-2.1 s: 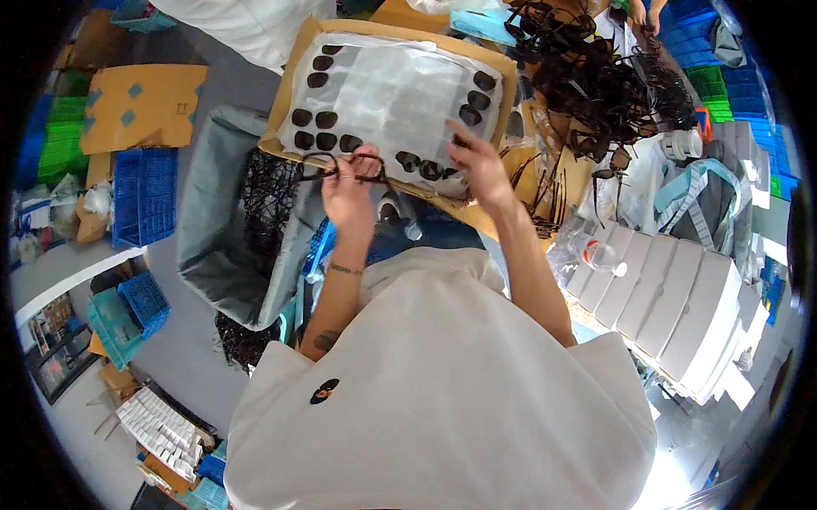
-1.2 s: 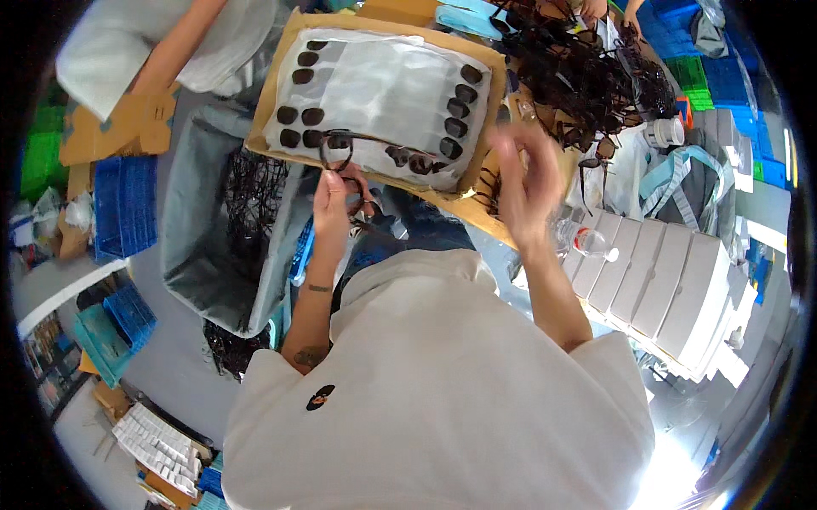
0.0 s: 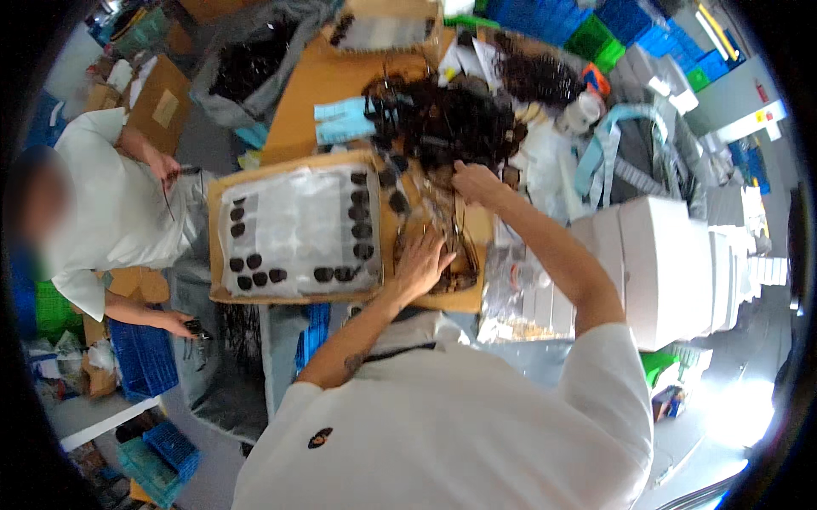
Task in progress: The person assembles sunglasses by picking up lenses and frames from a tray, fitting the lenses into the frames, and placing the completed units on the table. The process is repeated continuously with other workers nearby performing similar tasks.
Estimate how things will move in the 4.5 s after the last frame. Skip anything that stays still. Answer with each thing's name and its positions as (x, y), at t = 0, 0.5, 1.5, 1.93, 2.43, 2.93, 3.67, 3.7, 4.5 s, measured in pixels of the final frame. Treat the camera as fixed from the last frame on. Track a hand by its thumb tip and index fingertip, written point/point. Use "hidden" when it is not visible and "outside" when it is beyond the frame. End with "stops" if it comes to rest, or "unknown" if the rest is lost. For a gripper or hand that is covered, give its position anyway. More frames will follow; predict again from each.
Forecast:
tortoiseshell sunglasses frame: hidden (520, 167) (371, 268) (313, 267) (346, 257) (314, 317) (283, 324) (283, 323) (351, 282)
dark tinted lens: hidden hidden hidden hidden (368, 264) (343, 183) (351, 257) (351, 256) (343, 257)
left hand: (453, 254)/(441, 235) (419, 221)/(424, 212) (376, 279)/(374, 262) (315, 267)/(335, 266) (358, 267)/(365, 269) (294, 315)/(325, 325) (267, 326)/(291, 334) (266, 325)/(290, 333) (361, 291)/(365, 272)
right hand: (469, 198)/(460, 183) (528, 162)/(536, 152) (375, 290)/(366, 281) (382, 271)/(377, 236) (375, 277)/(379, 253) (353, 176)/(353, 172) (360, 248)/(359, 245) (360, 248)/(360, 245) (363, 295)/(351, 284)

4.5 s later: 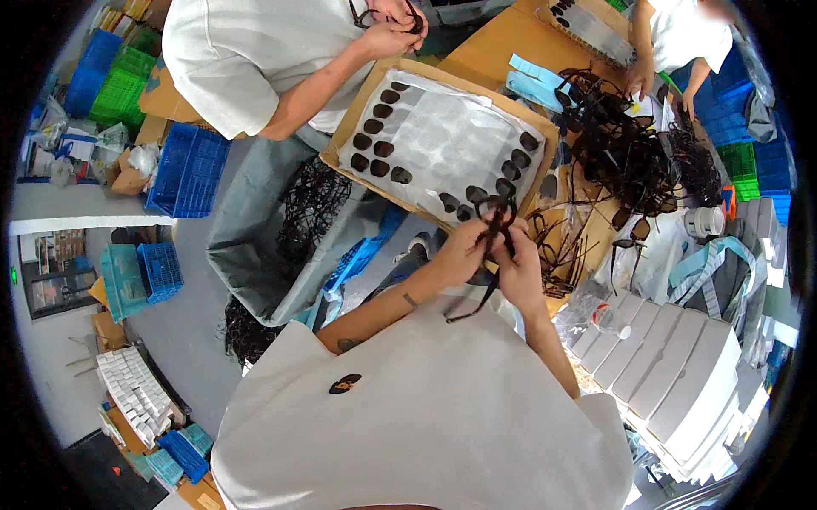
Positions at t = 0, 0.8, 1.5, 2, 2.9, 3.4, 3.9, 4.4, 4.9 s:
tortoiseshell sunglasses frame: (495, 223) (364, 230) (317, 248) (324, 247) (582, 255) (561, 231) hidden hidden hidden
tortoiseshell sunglasses frame: (633, 237) (633, 237) (633, 237) (633, 237) (633, 237) (633, 237) (653, 230) (679, 230) (608, 218)
dark tinted lens: hidden (448, 214) (411, 160) (408, 158) (403, 153) stops
left hand: (504, 237)/(515, 223) (339, 217)/(356, 215) (304, 241)/(317, 240) (311, 239)/(326, 238) (549, 307)/(568, 257) (556, 273)/(570, 239) (645, 302)/(652, 302) unknown
right hand: (495, 241)/(492, 225) (449, 228)/(443, 204) (423, 159)/(422, 157) (415, 150)/(420, 133) (568, 257)/(573, 246) (594, 232)/(597, 230) (636, 241)/(639, 242) (674, 227)/(689, 229) (599, 212)/(596, 204)

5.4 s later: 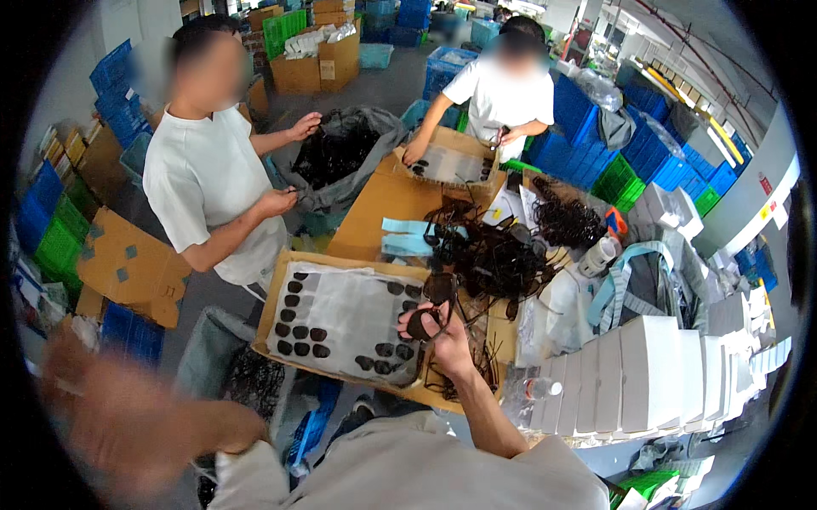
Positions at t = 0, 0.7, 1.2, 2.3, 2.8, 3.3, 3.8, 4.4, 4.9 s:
tortoiseshell sunglasses frame: (431, 307) (345, 363) (307, 397) (352, 373) (337, 360) (314, 390) (318, 376) (475, 341) (470, 337)
dark tinted lens: hidden (396, 385) (330, 315) (305, 316) stops
dark tinted lens: hidden hidden hidden hidden (369, 366) (386, 325) stops
left hand: (168, 339)/(139, 266) (337, 359)/(353, 354) (309, 391)/(313, 393) (358, 377)/(362, 367) (339, 360)/(350, 356) (301, 381)/(313, 385) (305, 374)/(326, 382) (475, 359)/(472, 349) (477, 356)/(464, 347)
right hand: (427, 317)/(421, 313) (393, 393)/(387, 373) (328, 312)/(331, 309) (360, 385)/(352, 375) (365, 374)/(359, 360) (391, 329)/(389, 321) (395, 321)/(395, 314) (483, 349)/(485, 335) (538, 295)/(546, 292)

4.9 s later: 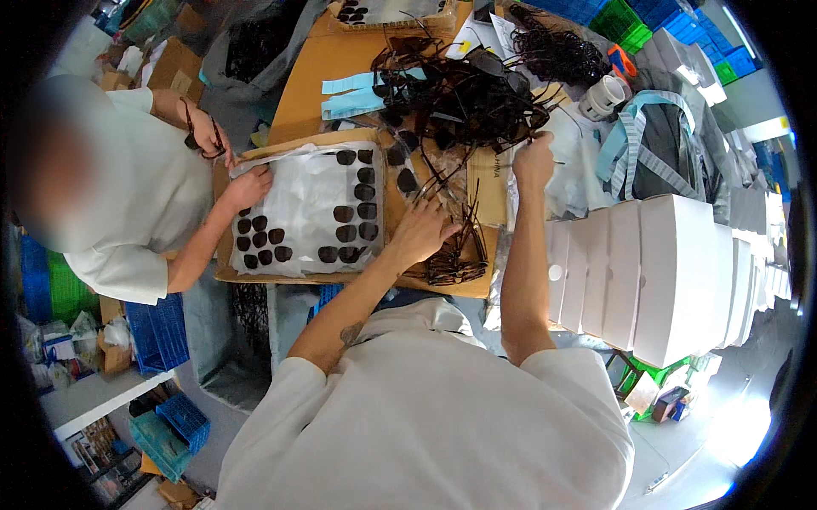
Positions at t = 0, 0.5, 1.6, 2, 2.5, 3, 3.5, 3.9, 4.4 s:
tortoiseshell sunglasses frame: (534, 138) (443, 211) (286, 322) (284, 343) (290, 316) (355, 262) (366, 270) (336, 291) (260, 331)
dark tinted lens: hidden hidden (300, 214) (289, 213) hidden hidden hidden (276, 217) (276, 217)
dark tinted lens: hidden hidden hidden hidden hidden hidden hidden (353, 277) (327, 218)
left hand: (456, 226)/(442, 214) (439, 219)/(448, 198) (312, 334)/(285, 331) (294, 348)/(293, 350) (289, 324)/(288, 318) (329, 274)/(336, 256) (366, 284)/(368, 264) (330, 282)/(329, 274) (264, 325)/(262, 321)
right hand: (528, 143)/(539, 140) (459, 231)/(454, 210) (308, 218)/(310, 213) (291, 203)/(295, 202) (304, 226)/(310, 223) (366, 283)/(356, 274) (371, 283)/(366, 280) (364, 276)/(359, 261) (334, 231)/(324, 218)

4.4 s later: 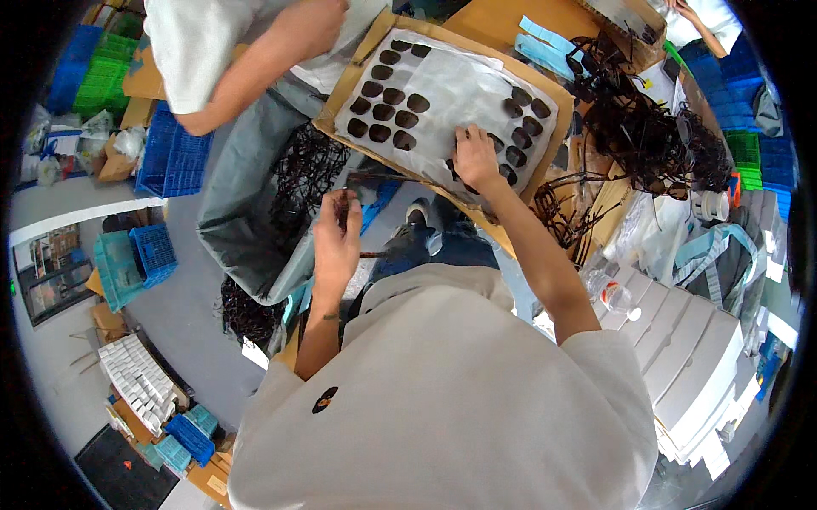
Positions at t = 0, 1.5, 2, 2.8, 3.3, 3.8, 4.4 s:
tortoiseshell sunglasses frame: (345, 210) (567, 196) (562, 195) hidden hidden hidden hidden
tortoiseshell sunglasses frame: hidden hidden (619, 136) (525, 176) (495, 179) (476, 181) (388, 168)
dark tinted lens: hidden hidden hidden hidden hidden (486, 205) (507, 121)
left hand: (356, 207)/(353, 200) (566, 225)/(564, 211) (572, 227)/(541, 217) (523, 175)/(529, 179) (490, 196)/(495, 180) (479, 194)/(489, 184) (381, 166)/(402, 172)
right hand: (461, 152)/(459, 134) (616, 188)/(621, 177) (613, 167)/(612, 163) (508, 199)/(505, 185) (488, 201)/(488, 185) (468, 202)/(466, 187) (497, 122)/(501, 111)

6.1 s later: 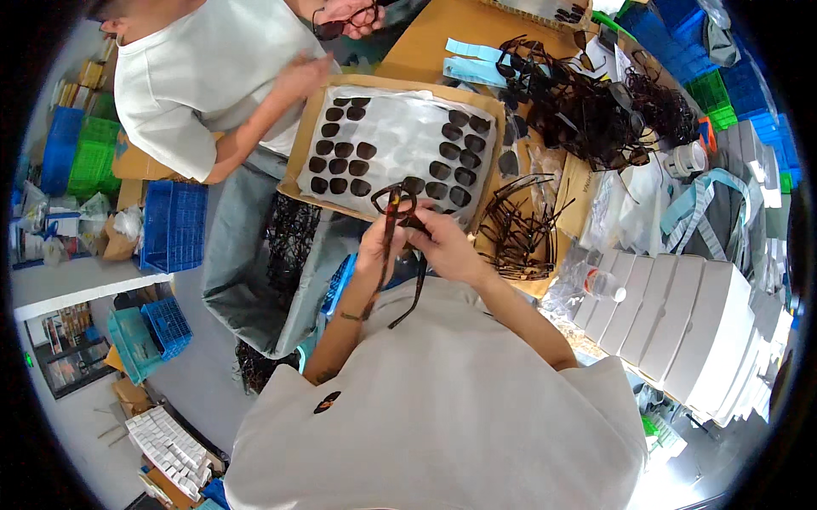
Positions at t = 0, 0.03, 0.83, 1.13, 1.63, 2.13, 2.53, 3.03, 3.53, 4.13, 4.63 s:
tortoiseshell sunglasses frame: (403, 210) (404, 211) (312, 246) (305, 273) (319, 237) (532, 173) (529, 193) (538, 191) hidden hidden hidden
tortoiseshell sunglasses frame: hidden hidden hidden hidden hidden hidden hidden (633, 108) (516, 180) (434, 225) (313, 247)
dark tinted lens: hidden hidden (414, 187) (366, 132) (353, 127) stops
dark tinted lens: hidden hidden hidden hidden hidden hidden hidden hidden hidden (463, 259) (410, 136)
left hand: (400, 223)/(411, 197) (406, 228)/(415, 204) (299, 245)/(305, 234) (302, 273)/(306, 266) (321, 246)/(319, 226) (542, 191)/(537, 179) (526, 204)/(525, 173) (546, 213)/(541, 196) (517, 192)/(524, 174) (436, 219)/(455, 221) (330, 255)/(315, 247)
right hand: (409, 229)/(399, 212) (408, 231)/(398, 214) (413, 198)/(412, 195) (370, 129)/(371, 124) (421, 163)/(416, 162) (574, 219)/(608, 199) (534, 215)/(531, 204) (634, 116)/(638, 106) (517, 194)/(519, 176) (465, 279)/(461, 247) (412, 138)/(413, 133)

